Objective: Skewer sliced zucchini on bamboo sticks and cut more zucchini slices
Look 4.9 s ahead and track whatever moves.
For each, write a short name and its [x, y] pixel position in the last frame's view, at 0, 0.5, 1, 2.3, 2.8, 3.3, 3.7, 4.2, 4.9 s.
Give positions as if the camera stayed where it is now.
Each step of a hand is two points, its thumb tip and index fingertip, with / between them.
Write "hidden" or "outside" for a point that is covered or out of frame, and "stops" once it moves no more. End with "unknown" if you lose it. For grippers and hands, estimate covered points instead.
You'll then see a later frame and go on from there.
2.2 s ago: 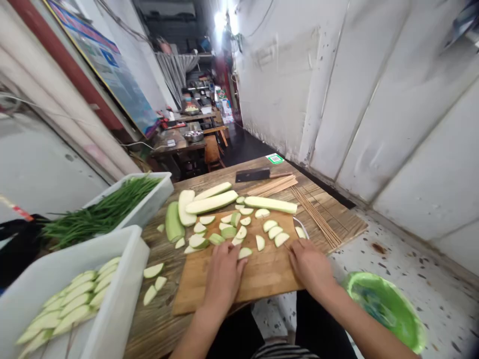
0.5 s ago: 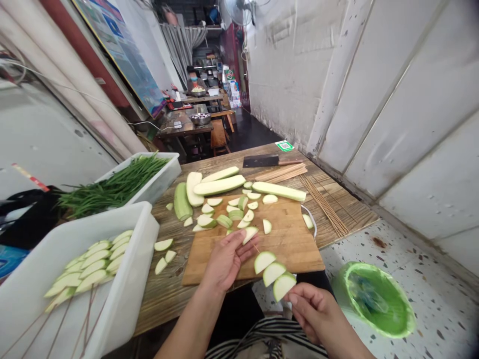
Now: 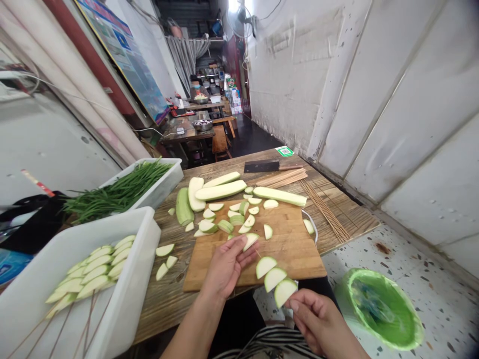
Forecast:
bamboo skewer with zucchini slices: [275, 278] [275, 278] [274, 278] [274, 279] [273, 280] [273, 280] [273, 281] [274, 280] [164, 263]
half-moon zucchini slice: [251, 240] [252, 241] [258, 243] [262, 247] [262, 248] [263, 249] [263, 251] [265, 252] [151, 231]
left hand: [246, 239]/[249, 238] [249, 240]/[251, 236] [254, 243]/[256, 238] [260, 243]/[261, 244] [260, 244]/[262, 245] [261, 244]/[263, 247] [261, 245]/[264, 248] [264, 247]/[266, 250] [161, 243]/[172, 242]
right hand: [289, 297]/[292, 314] [289, 296]/[294, 314] [287, 295]/[291, 311] [283, 301]/[289, 322] [283, 302]/[288, 323] stops

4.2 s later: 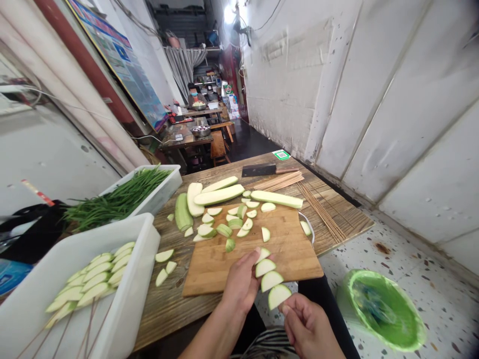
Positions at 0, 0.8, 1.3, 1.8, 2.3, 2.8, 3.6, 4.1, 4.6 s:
bamboo skewer with zucchini slices: [272, 281] [164, 266] hidden hidden hidden hidden hidden hidden hidden
half-moon zucchini slice: [263, 254] [151, 235] hidden hidden hidden hidden hidden hidden hidden
thin bamboo skewer: hidden hidden hidden hidden [318, 203] [307, 221] [293, 236] [273, 261] [272, 263]
half-moon zucchini slice: [268, 206] [268, 206] [268, 206] [268, 206] [269, 206] [272, 212] [269, 212] [253, 228] [253, 237]
left hand: [261, 249]/[264, 252] [161, 247]/[171, 246] unknown

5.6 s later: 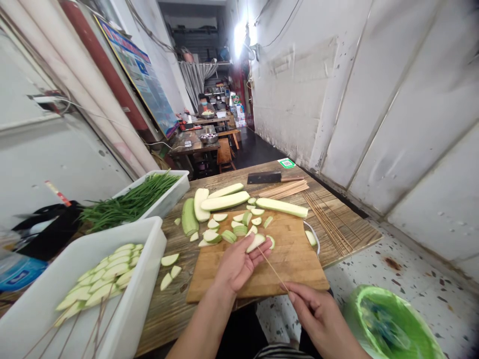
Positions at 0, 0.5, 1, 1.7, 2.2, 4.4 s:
thin bamboo skewer: [282, 282] [283, 283] [282, 279] [277, 286] [278, 287] [278, 293]
half-moon zucchini slice: [255, 242] [258, 244] [262, 243] [264, 239] [265, 240] [167, 261]
left hand: [256, 235]/[260, 235] [259, 237]/[264, 237] [262, 237]/[268, 237] [260, 232]/[266, 232] [262, 231]/[268, 233] [178, 251]/[172, 242]
right hand: [290, 294]/[277, 287] [288, 292]/[276, 288] [284, 283]/[273, 282] [273, 276]/[264, 285] [272, 275]/[264, 286] [265, 280]/[262, 296]

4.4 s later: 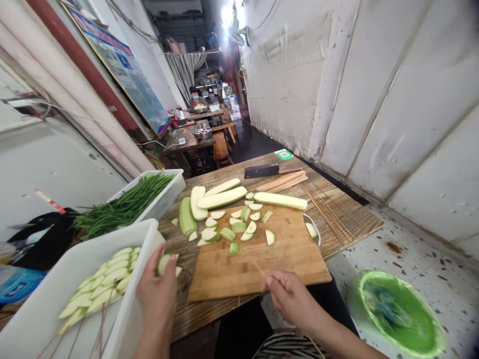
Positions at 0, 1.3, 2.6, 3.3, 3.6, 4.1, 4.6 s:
thin bamboo skewer: [278, 289] [284, 277] [283, 276] [280, 274] [279, 273] [278, 274] [278, 277]
half-moon zucchini slice: [267, 216] [255, 235] [257, 237] [260, 228] [260, 229] [262, 228] [263, 231]
left hand: [174, 254]/[169, 244] [251, 231]/[255, 230] [253, 234]/[258, 230] [258, 222]/[261, 221] [258, 223]/[261, 222] stops
right hand: [265, 277]/[263, 292] [287, 283]/[275, 276] [285, 283]/[274, 280] [278, 272]/[270, 272] [276, 272]/[268, 272] [275, 269]/[266, 269] [274, 269]/[263, 269]

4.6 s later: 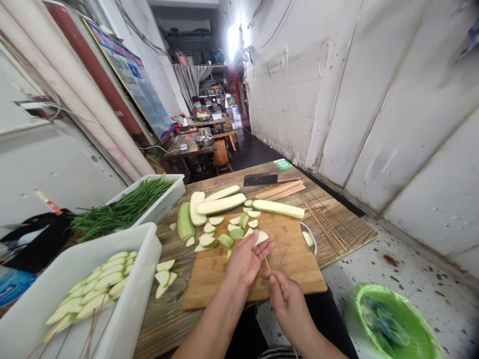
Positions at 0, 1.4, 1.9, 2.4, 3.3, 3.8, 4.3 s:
thin bamboo skewer: [274, 284] hidden hidden [308, 294] [280, 290] stops

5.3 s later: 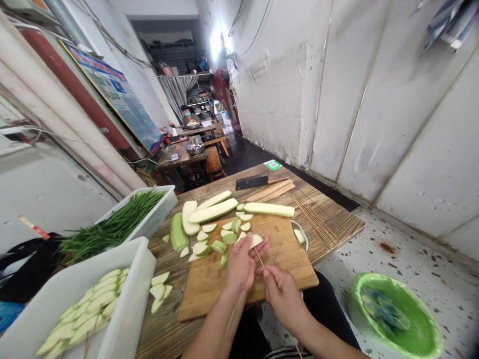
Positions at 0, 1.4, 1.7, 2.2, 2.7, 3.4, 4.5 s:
thin bamboo skewer: [274, 291] [278, 297] [275, 295] [296, 282] [300, 281] [299, 280] [269, 290]
half-moon zucchini slice: [256, 240] [261, 247] [254, 248] [285, 252] [287, 254] [287, 255] [272, 292]
left hand: [253, 234]/[257, 235] [257, 240]/[261, 241] [253, 242]/[257, 242] [255, 244]/[252, 232] [244, 247]/[245, 243] [244, 241]/[245, 231] [238, 240]/[241, 238]
right hand: [262, 268]/[252, 275] [265, 264]/[263, 279] [268, 279]/[267, 294] [286, 264]/[282, 273] [289, 262]/[285, 271] [289, 262]/[285, 272] [275, 300]/[274, 316]

